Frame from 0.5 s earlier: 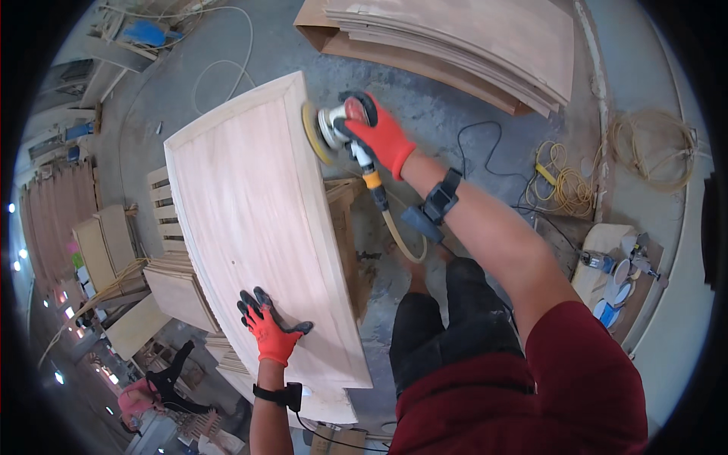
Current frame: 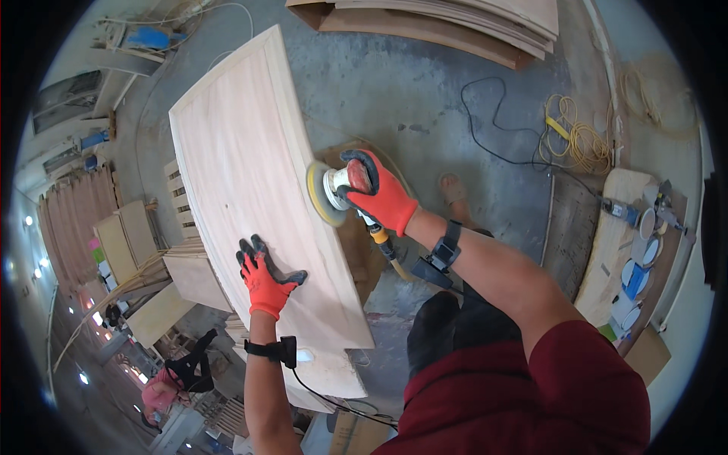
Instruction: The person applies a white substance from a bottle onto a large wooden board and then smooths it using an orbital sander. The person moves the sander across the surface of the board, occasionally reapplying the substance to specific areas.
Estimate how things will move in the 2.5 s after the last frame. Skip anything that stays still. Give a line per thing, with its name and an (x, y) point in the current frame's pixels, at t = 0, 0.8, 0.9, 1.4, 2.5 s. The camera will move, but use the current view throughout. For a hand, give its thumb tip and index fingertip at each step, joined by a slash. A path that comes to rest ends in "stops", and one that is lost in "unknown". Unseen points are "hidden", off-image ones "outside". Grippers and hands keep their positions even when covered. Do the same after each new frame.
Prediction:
orbital sander with yellow pad and air hose: (341, 188) (384, 339) (388, 347) (370, 329) (379, 291)
left hand: (298, 284)/(260, 251) (303, 308)/(276, 279) (302, 308)/(274, 278) (310, 313)/(277, 281) (308, 318)/(280, 286)
right hand: (344, 196)/(347, 157) (387, 347)/(395, 317) (391, 355)/(397, 326) (373, 343)/(380, 314) (380, 283)/(375, 268)

